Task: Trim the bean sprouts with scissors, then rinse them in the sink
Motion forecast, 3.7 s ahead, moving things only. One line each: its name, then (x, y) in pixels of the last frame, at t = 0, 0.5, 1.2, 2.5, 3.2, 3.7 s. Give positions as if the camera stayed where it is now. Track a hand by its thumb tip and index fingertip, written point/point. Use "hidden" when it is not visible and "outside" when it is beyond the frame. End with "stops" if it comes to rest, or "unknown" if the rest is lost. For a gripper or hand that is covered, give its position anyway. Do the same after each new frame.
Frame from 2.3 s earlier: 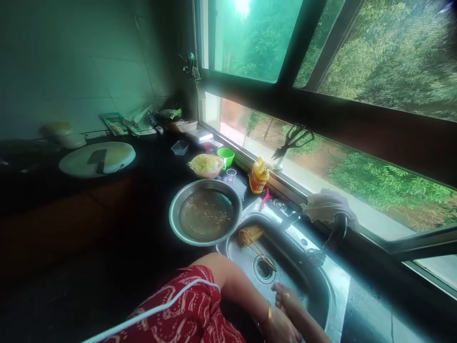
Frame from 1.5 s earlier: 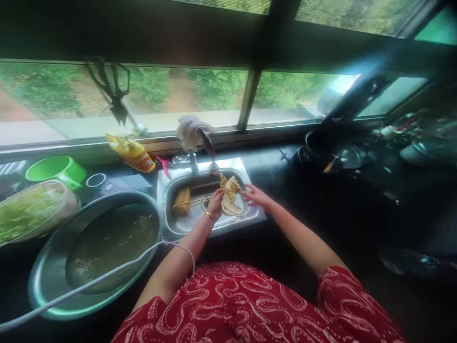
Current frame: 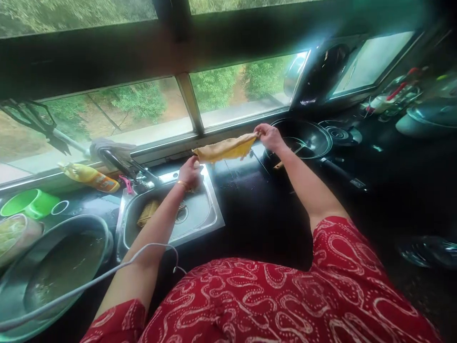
pale yellow cloth: (226, 149) (246, 172) stops
tan yellow cloth: (218, 212) (226, 203) (230, 204) (222, 168) (241, 194) (248, 201)
right hand: (258, 138)/(253, 138) (237, 189)/(233, 199) (233, 188)/(230, 189) (248, 150)/(248, 152) (267, 176)/(259, 172) (262, 214)/(258, 203)

